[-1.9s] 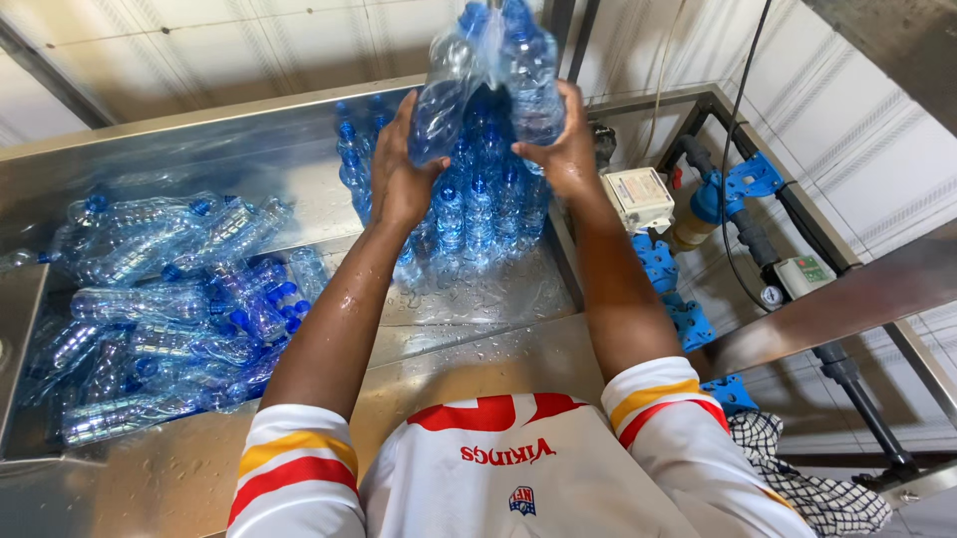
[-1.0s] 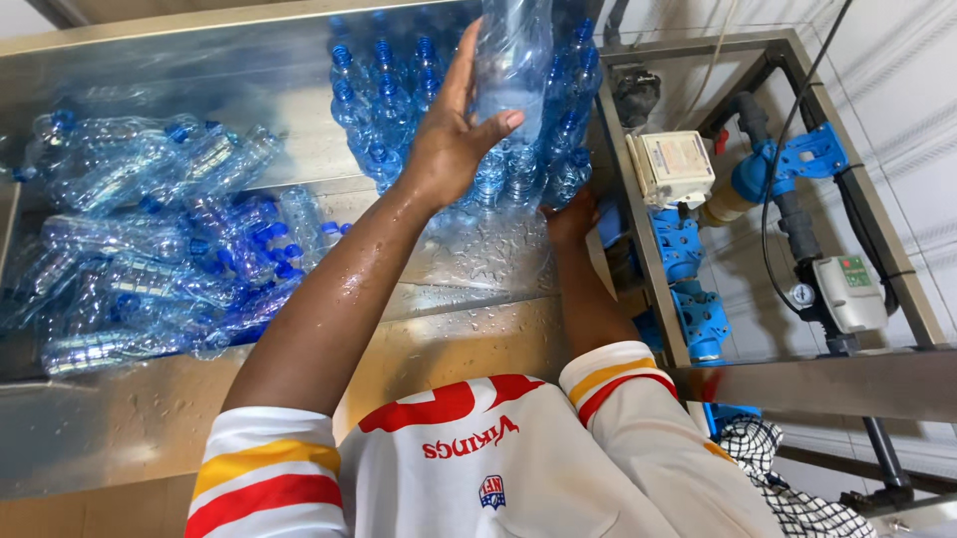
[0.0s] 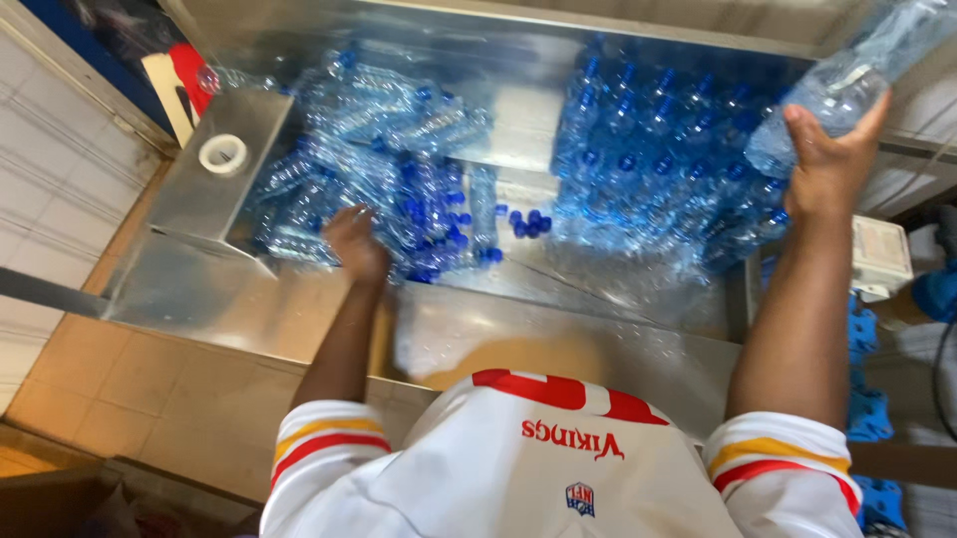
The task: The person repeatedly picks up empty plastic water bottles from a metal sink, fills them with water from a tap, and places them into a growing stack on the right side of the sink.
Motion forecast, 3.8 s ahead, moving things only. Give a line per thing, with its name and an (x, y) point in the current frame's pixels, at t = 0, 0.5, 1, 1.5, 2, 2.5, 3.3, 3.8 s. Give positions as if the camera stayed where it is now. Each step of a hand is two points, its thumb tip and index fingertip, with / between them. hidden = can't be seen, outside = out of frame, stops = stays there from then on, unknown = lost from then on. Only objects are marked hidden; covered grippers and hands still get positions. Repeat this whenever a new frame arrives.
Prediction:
clear blue plastic bottle: (845, 87) (869, 96) (841, 108) (869, 69) (870, 57) (868, 52) (842, 151) (707, 231)
clear blue plastic bottle: hidden (304, 201) (371, 190) (704, 107) (744, 91) (752, 75) (806, 52) (818, 78)
left hand: (364, 224)/(375, 188) (300, 238)/(311, 230) (352, 233)/(333, 195) (679, 198)/(660, 118) (717, 185)/(697, 111) (706, 170)/(697, 91) (769, 137)/(773, 40) (824, 138)/(801, 47)
right hand: (782, 82)/(908, 47) (820, 80)/(948, 68) (793, 101)/(903, 56) (781, 115)/(889, 67) (770, 105)/(864, 55) (770, 115)/(863, 60) (766, 190)/(856, 158) (729, 236)/(737, 233)

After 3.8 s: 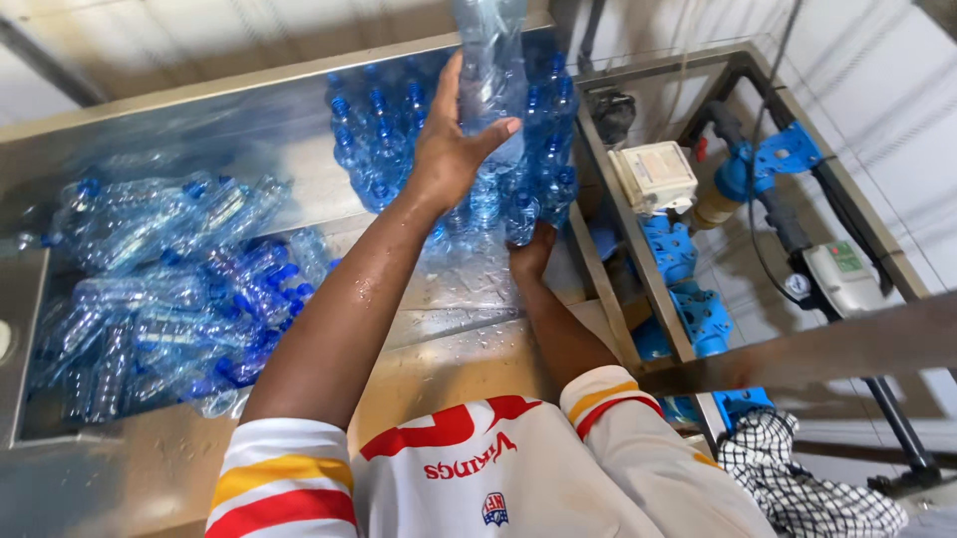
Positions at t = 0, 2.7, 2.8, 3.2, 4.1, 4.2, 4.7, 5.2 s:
clear blue plastic bottle: (522, 215) hidden hidden hidden (558, 240) (558, 240) hidden hidden
clear blue plastic bottle: (490, 75) (585, 139) (586, 140) (552, 68) (527, 65) (533, 70) (565, 214) (505, 221)
clear blue plastic bottle: hidden outside outside (156, 180) (434, 56) (441, 62) (517, 55) (515, 78)
left hand: (520, 125)/(467, 51) outside outside (174, 205)/(127, 187) (469, 115)/(406, 22) (468, 118)/(416, 25) (556, 71)/(514, 1) (556, 96)/(492, 26)

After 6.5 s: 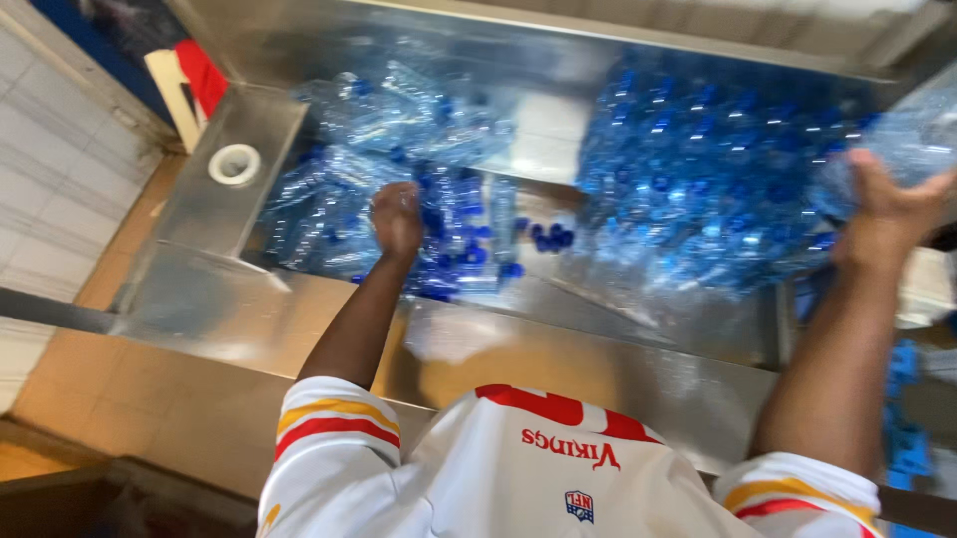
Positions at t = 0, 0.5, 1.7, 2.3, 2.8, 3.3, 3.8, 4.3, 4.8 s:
clear blue plastic bottle: (897, 149) (791, 161) (915, 162) outside outside outside (819, 291) (744, 231) (740, 230)
clear blue plastic bottle: hidden hidden (318, 287) (305, 298) (669, 85) (886, 70) (923, 139) (875, 147) (896, 144)
left hand: (406, 178)/(416, 174) (327, 209)/(292, 159) (346, 280)/(309, 308) (313, 293)/(262, 292) (656, 146)/(656, 69) (854, 140)/(861, 42) outside (934, 151)/(919, 52) (950, 155)/(937, 52)
right hand: (859, 132)/(912, 134) (870, 139)/(867, 111) (861, 125)/outside (848, 149)/outside (843, 164)/(955, 112) (869, 214)/outside (664, 279)/(723, 251) (650, 251)/(683, 250) (546, 266)/(545, 266)

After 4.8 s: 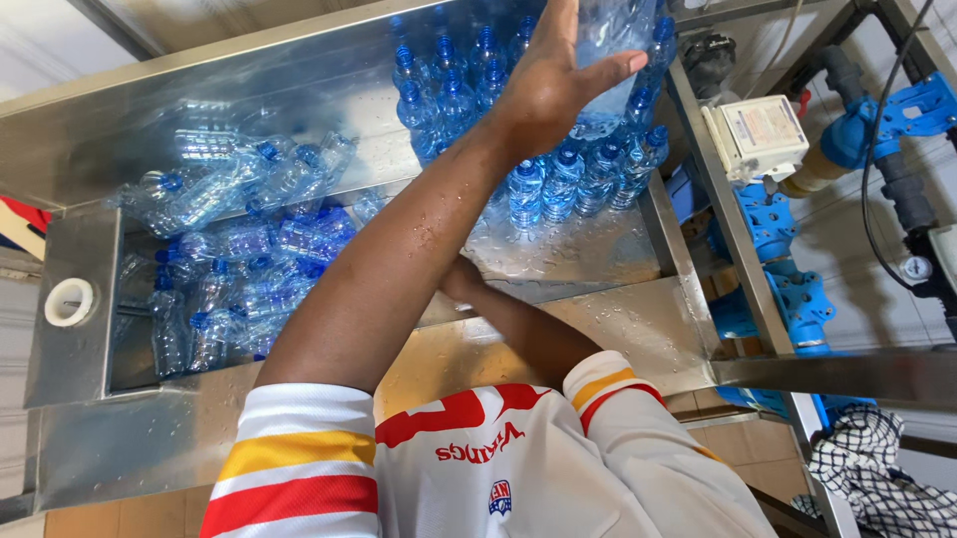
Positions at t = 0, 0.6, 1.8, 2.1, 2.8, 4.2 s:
clear blue plastic bottle: (613, 60) (605, 55) (605, 8) (596, 13) outside (470, 209)
clear blue plastic bottle: hidden (495, 235) (602, 289) (609, 286) (652, 132) (621, 59)
left hand: (652, 57)/outside (658, 59)/outside (670, 47)/outside (667, 49)/outside (659, 50)/outside (505, 226)/(463, 202)
right hand: (428, 270)/(432, 268) (472, 230)/(474, 212) (564, 270)/(603, 211) (572, 273)/(619, 219) (582, 190)/(659, 133) (575, 79)/outside

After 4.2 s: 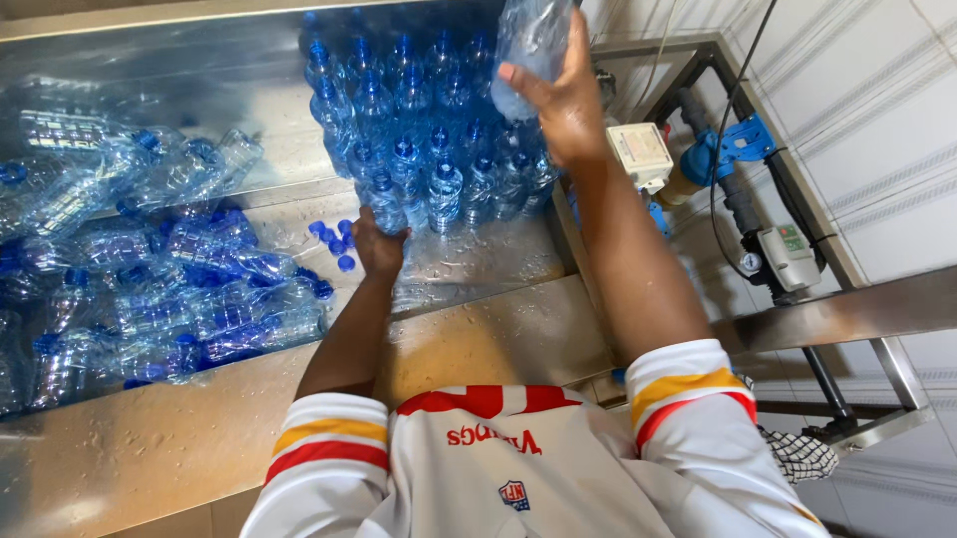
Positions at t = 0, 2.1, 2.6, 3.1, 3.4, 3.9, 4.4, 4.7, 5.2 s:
clear blue plastic bottle: (529, 57) hidden hidden (559, 99) (586, 50) outside outside (463, 10) (359, 193)
clear blue plastic bottle: hidden hidden hidden hidden (61, 365) (518, 33) (593, 23) outside (512, 46)
left hand: (421, 221)/(378, 196) outside outside (20, 405)/(8, 377) (85, 341)/(94, 350) (537, 79)/(578, 62) (560, 28)/outside (490, 58)/(429, 6) (371, 200)/(355, 196)

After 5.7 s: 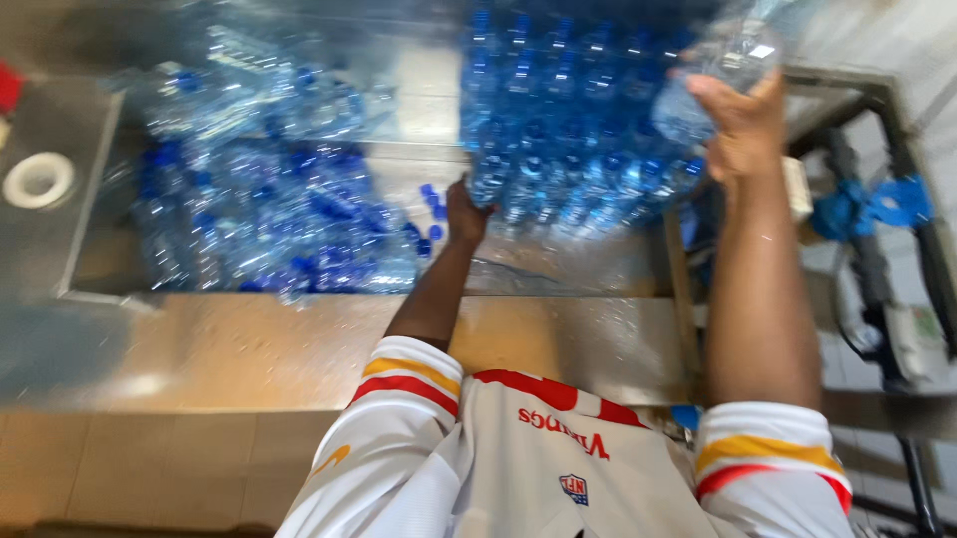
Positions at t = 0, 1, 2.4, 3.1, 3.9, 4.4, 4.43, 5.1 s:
clear blue plastic bottle: (721, 72) (704, 90) (720, 18) (724, 12) (744, 22) (692, 200) (681, 207) (650, 196)
clear blue plastic bottle: hidden (146, 220) (516, 106) (539, 102) outside (702, 40) (705, 44) (692, 52)
left hand: (499, 177)/(483, 155) (186, 254)/(181, 268) (528, 199)/(497, 133) (550, 201)/(521, 136) (601, 90)/outside (760, 57)/outside (763, 55)/outside (754, 58)/outside
right hand: (675, 69)/(731, 17) (691, 55)/(700, 26) (661, 68)/outside (663, 69)/outside (670, 97)/(770, 22) (637, 222)/(698, 196) (630, 228)/(688, 201) (602, 226)/(672, 213)

